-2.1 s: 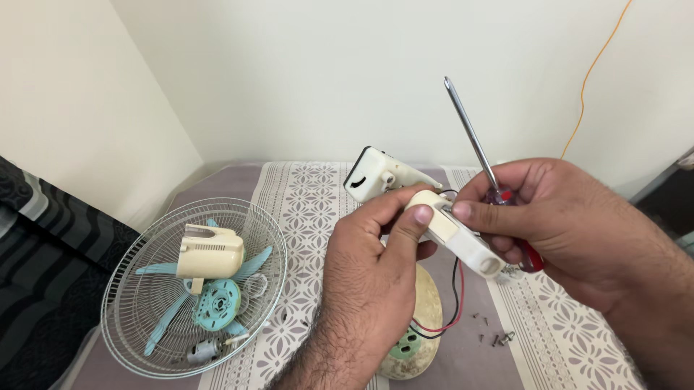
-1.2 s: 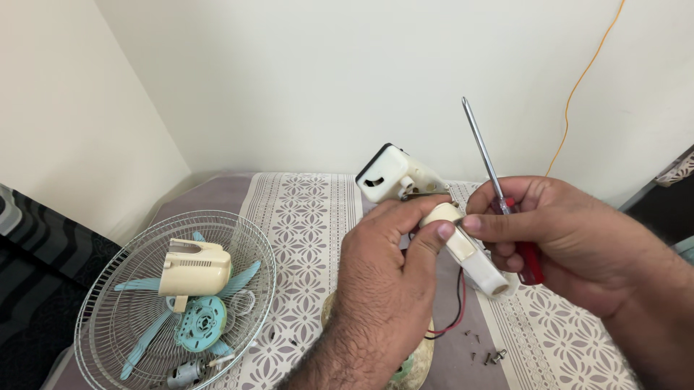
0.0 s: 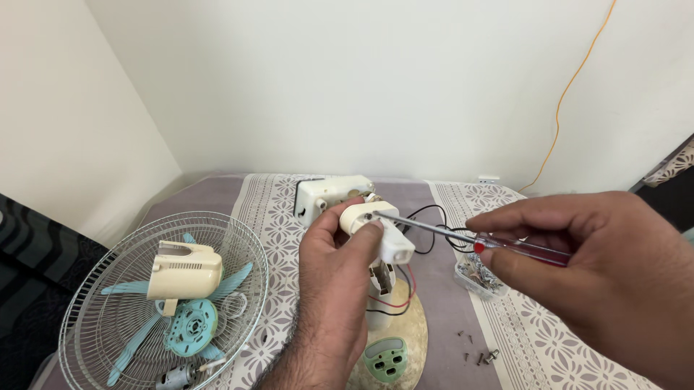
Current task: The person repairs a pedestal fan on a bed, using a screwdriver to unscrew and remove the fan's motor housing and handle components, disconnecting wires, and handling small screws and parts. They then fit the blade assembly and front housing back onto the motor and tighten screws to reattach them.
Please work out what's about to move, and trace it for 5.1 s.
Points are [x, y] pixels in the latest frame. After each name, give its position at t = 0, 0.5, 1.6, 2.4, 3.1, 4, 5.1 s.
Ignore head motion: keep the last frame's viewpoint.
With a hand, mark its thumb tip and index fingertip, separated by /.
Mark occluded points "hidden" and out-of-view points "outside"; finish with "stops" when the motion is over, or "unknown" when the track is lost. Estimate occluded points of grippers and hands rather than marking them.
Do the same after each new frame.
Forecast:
red-handled screwdriver: [475, 243] [469, 243] [448, 266] [444, 271] [435, 265] [434, 270] [422, 260]
white fan motor housing with neck and wires: [356, 211] [347, 202] [336, 190] [332, 178] [324, 168] [322, 160] [313, 152]
left hand: [377, 221]/[369, 198] [379, 207]/[359, 189] [349, 209]/[347, 180] [357, 213]/[343, 172] [347, 207]/[335, 172] [345, 198]/[335, 161] [333, 193]/[323, 157]
right hand: [480, 256]/[471, 233] [481, 265]/[475, 246] [456, 254]/[434, 273] [458, 266]/[442, 274] [452, 275]/[441, 252] [460, 245]/[434, 270] [440, 253]/[408, 256]

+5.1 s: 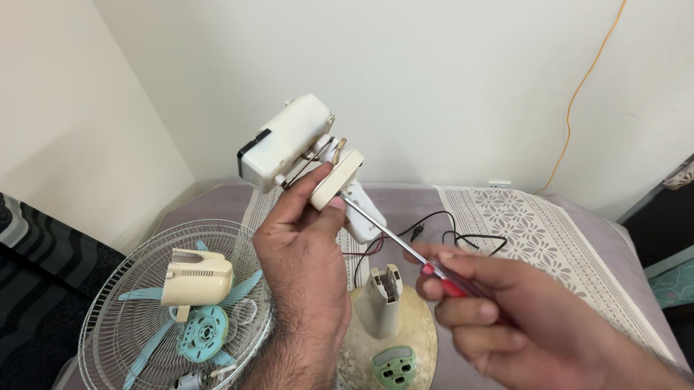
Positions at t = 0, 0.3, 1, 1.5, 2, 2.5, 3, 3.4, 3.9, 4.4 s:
red-handled screwdriver: [429, 268] [429, 263] [423, 268] [427, 265] [431, 268] [431, 256] [426, 251] [429, 259] stops
white fan motor housing with neck and wires: [320, 161] [317, 164] [314, 165] [315, 165] [317, 151] [308, 144] [303, 141] [304, 139] [307, 126] [306, 135]
left hand: [340, 201]/[330, 166] [339, 202]/[329, 167] [336, 209]/[326, 170] [337, 205]/[325, 168] [337, 195]/[327, 157] [330, 186]/[317, 145] [327, 188]/[316, 147] [325, 185]/[314, 145] [329, 172]/[320, 131] [326, 186]/[319, 145]
right hand: [448, 260]/[416, 264] [435, 276]/[427, 256] [440, 277]/[425, 256] [436, 273]/[423, 264] [450, 247]/[419, 272] [448, 254]/[413, 252] [449, 266]/[426, 242] [424, 273]/[419, 257] [447, 238]/[427, 253] [445, 254]/[429, 245]

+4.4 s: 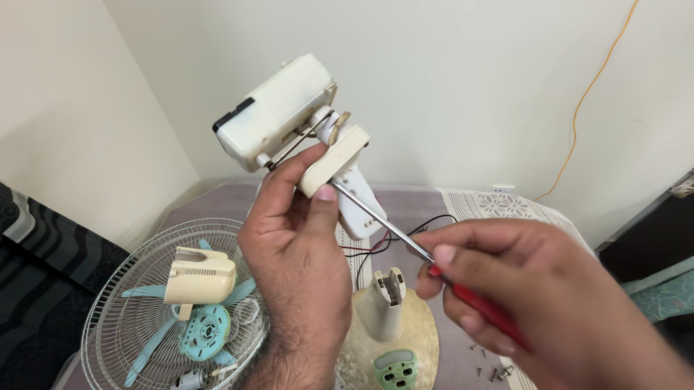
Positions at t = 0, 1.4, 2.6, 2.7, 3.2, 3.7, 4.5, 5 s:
red-handled screwdriver: [435, 265] [430, 284] outside outside outside stops
white fan motor housing with neck and wires: [311, 135] [323, 172] [337, 258] [334, 256] [346, 225] [349, 203] [314, 204] [308, 216]
left hand: [330, 187]/[324, 146] [335, 212]/[331, 174] [328, 277]/[327, 254] [327, 277]/[324, 255] [335, 261]/[333, 228] [341, 242]/[336, 211] [341, 228]/[333, 209] [336, 241]/[317, 229]
right hand: [449, 258]/[433, 248] [431, 272]/[412, 276] outside outside [454, 302]/[433, 294] [410, 290]/[397, 310] [428, 266]/[417, 255] [420, 273]/[417, 264]

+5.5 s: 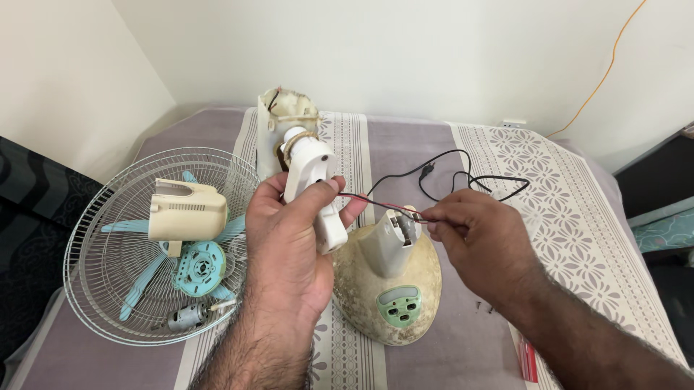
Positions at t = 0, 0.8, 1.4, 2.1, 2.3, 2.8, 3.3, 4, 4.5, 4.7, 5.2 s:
white fan motor housing with neck and wires: [300, 155] [295, 189] [301, 195] [290, 191] [293, 187] [301, 189] [307, 195] [312, 194] [308, 200] stops
left hand: [333, 183]/[309, 170] [322, 215]/[298, 203] [328, 220]/[303, 208] [319, 213]/[289, 204] [323, 212]/[292, 203] [330, 212]/[300, 203] [337, 216]/[307, 208] [339, 214]/[311, 205] [336, 219]/[307, 211] [335, 223]/[308, 214] [334, 224]/[306, 217]
right hand: [431, 226]/[425, 216] [428, 251]/[423, 242] [428, 254]/[418, 241] [421, 241]/[416, 232] [422, 243]/[417, 235] [430, 243]/[418, 220] [425, 232]/[417, 224] [428, 229]/[416, 217] [425, 234]/[411, 228] [425, 241]/[412, 235] [417, 233]/[405, 230]

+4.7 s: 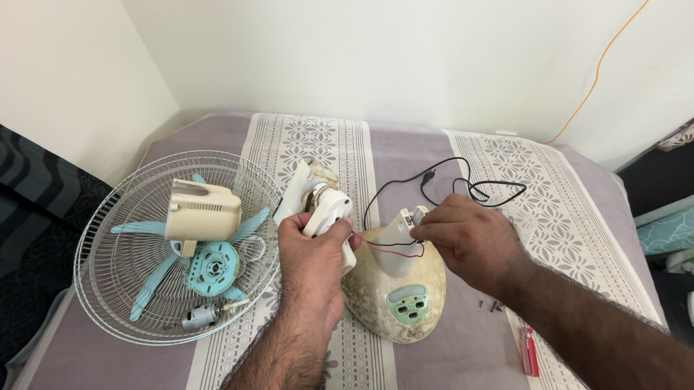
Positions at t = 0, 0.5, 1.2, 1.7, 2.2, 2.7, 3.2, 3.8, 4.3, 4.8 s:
white fan motor housing with neck and wires: [321, 203] [320, 206] [344, 197] [358, 179] [365, 169] [366, 174] [379, 172] [395, 178] [452, 180] [475, 201]
left hand: [347, 223]/[320, 215] [347, 224]/[318, 218] [369, 225]/[341, 213] [380, 205]/[355, 196] [381, 199]/[360, 184] [382, 203]/[360, 189] [399, 206]/[378, 191] [400, 218]/[392, 201] [422, 208]/[433, 195] [409, 209]/[411, 180]
right hand: [432, 242]/[419, 236] [424, 233]/[413, 231] [421, 262]/[415, 242] [415, 246]/[417, 239] [417, 247]/[424, 228] [414, 238]/[416, 230] [420, 254]/[424, 225] [413, 247]/[417, 236] [473, 209]/[449, 200] [473, 230]/[465, 208]

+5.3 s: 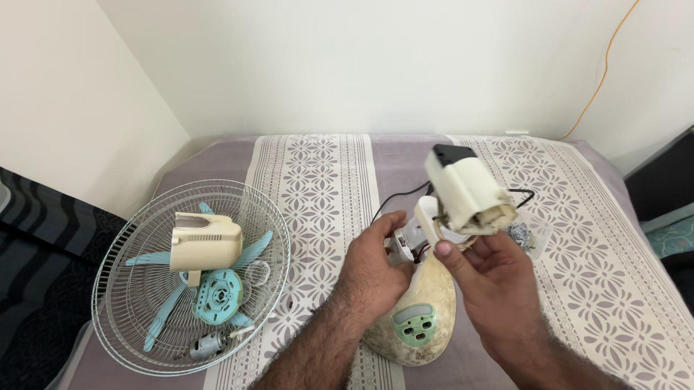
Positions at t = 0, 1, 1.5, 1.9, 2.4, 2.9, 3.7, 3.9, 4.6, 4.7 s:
white fan motor housing with neck and wires: [458, 206] [447, 213] [446, 213] [440, 214] [423, 212] [411, 211] [379, 215] [377, 216] [365, 215] [366, 215]
left hand: [411, 267]/[399, 215] [429, 260]/[413, 230] [432, 259]/[413, 227] [422, 258]/[409, 226] [422, 251]/[403, 232] [408, 246]/[395, 227] [383, 244]/[373, 226] [379, 247]/[376, 228] [377, 249]/[372, 228] [377, 252]/[372, 233]
right hand: [442, 246]/[445, 225] [437, 259]/[442, 237] [436, 262]/[442, 233] [438, 276]/[447, 236] [422, 254]/[427, 244] [409, 269]/[410, 267] [397, 260]/[392, 230] [388, 256]/[391, 238] [378, 268]/[381, 270] [380, 266]/[387, 267]

